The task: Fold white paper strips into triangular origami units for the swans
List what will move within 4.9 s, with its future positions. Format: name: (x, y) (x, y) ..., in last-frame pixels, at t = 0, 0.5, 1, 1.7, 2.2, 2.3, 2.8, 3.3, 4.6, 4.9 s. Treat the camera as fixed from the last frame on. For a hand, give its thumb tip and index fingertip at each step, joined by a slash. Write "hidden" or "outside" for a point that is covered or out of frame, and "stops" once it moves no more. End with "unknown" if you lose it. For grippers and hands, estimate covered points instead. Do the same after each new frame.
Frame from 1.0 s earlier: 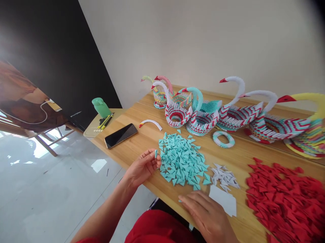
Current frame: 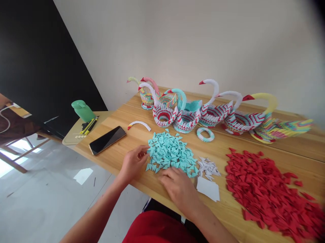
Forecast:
teal folded paper unit: (156, 167) (178, 180) hidden hidden hidden hidden hidden hidden hidden hidden
teal folded paper unit: hidden hidden hidden hidden hidden hidden hidden (192, 164) (192, 166) (203, 159)
left hand: (149, 154)/(151, 150) (173, 182)/(180, 168) (184, 205)/(207, 196) (155, 146)/(157, 143) (157, 150)/(160, 150) (158, 150)/(161, 149) (168, 156)/(168, 156) (189, 165)/(191, 163) (186, 165)/(189, 169) (182, 160)/(180, 163)
right hand: (164, 178)/(158, 179) (180, 181)/(176, 179) (191, 208)/(189, 215) (188, 167)/(180, 165) (188, 163)/(181, 161) (188, 162)/(181, 161) (188, 165)/(183, 159) (195, 163)/(193, 164) (194, 163)/(194, 167) (201, 158)/(200, 162)

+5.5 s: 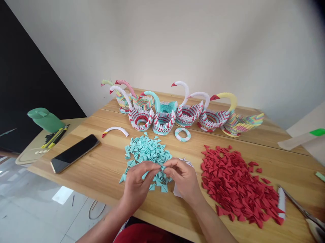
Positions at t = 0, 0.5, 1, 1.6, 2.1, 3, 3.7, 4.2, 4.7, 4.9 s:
left hand: (158, 168)/(161, 170) (160, 171)/(161, 171) (156, 170)/(160, 173) (160, 171)/(160, 166) (158, 168)/(160, 170) (139, 160)/(143, 163) (125, 155)/(126, 159) (128, 140)/(132, 139) (133, 136)/(132, 140) (138, 136)/(135, 136)
right hand: (164, 167)/(162, 168) (164, 169)/(162, 169) (162, 169)/(160, 167) (164, 169)/(162, 168) (163, 171)/(161, 167) (163, 169)/(159, 171) (174, 176)/(166, 168) unknown

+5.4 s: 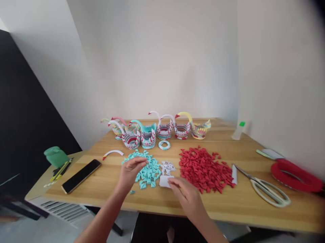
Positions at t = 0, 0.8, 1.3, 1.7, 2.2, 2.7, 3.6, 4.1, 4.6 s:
teal folded paper unit: hidden (151, 174) (152, 170) (154, 172) (159, 183) hidden hidden hidden hidden
left hand: (146, 160)/(146, 158) (149, 172)/(151, 174) (151, 171)/(152, 170) (151, 171)/(153, 173) (155, 182)/(157, 190) (128, 187)/(130, 190) (145, 179)/(147, 177) (153, 175)/(153, 173) (159, 173)/(162, 169)
right hand: (174, 183)/(169, 182) (154, 175)/(150, 173) (156, 168)/(153, 170) (155, 172)/(154, 173) (158, 182)/(159, 187) (153, 164)/(148, 158) (175, 188)/(169, 184) (179, 189)/(173, 185) (172, 184)/(168, 178)

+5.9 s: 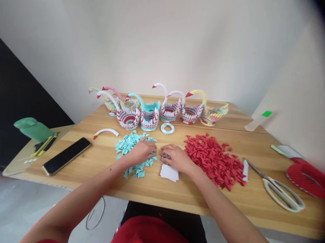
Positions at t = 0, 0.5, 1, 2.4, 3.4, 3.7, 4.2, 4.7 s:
small teal folded paper piece: hidden hidden (139, 177) (156, 196) (155, 186) stops
left hand: (155, 153)/(156, 154) (132, 169)/(133, 169) (137, 178)/(140, 178) (153, 195)/(155, 197) (142, 172)/(142, 172) (140, 171)/(140, 174) (135, 166)/(134, 170) (134, 161)/(134, 163)
right hand: (164, 156)/(163, 157) outside (175, 238)/(163, 224) (157, 195)/(156, 200) (170, 177)/(167, 172) (171, 176)/(167, 171) (171, 176)/(167, 172) (162, 177)/(162, 171)

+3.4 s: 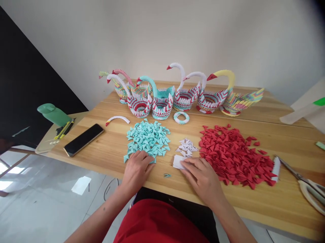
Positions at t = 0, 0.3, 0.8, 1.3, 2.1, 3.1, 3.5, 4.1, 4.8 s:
teal folded paper unit: hidden hidden hidden hidden (159, 163) (159, 171) hidden hidden hidden
left hand: (154, 162)/(154, 162) (152, 160)/(152, 164) (147, 156)/(147, 159) (146, 151)/(145, 152) (155, 166)/(157, 160) (157, 170)/(156, 175) (148, 141)/(151, 139) (169, 132)/(171, 133) (188, 166)/(188, 164)
right hand: (184, 169)/(181, 164) (185, 168)/(181, 163) (185, 168)/(181, 163) (176, 168)/(175, 162) (161, 162)/(158, 162) (177, 188)/(167, 181) outside (195, 172)/(189, 169) (196, 166)/(194, 167)

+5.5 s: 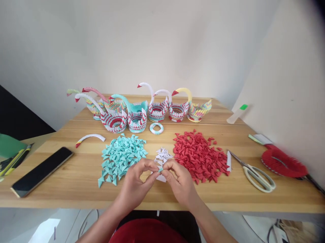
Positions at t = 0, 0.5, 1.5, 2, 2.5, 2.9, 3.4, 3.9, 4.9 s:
teal folded paper unit: (160, 169) (159, 176) hidden hidden hidden hidden hidden hidden hidden
white paper strip: hidden hidden hidden (159, 170) (162, 148) (163, 147) (163, 147) stops
left hand: (156, 172)/(156, 171) (159, 179)/(157, 180) (127, 146)/(127, 146) (140, 149)/(142, 148) (160, 146)/(157, 151) (161, 150)/(162, 147) (160, 150)/(162, 149) (160, 150)/(161, 153) (162, 152)/(160, 157)
right hand: (163, 169)/(163, 175) (162, 172)/(164, 182) (159, 175)/(157, 172) (167, 164)/(164, 166) (177, 146)/(170, 144) (168, 145)/(169, 147) (167, 148)/(165, 145) (167, 148)/(166, 148) (164, 150)/(162, 146)

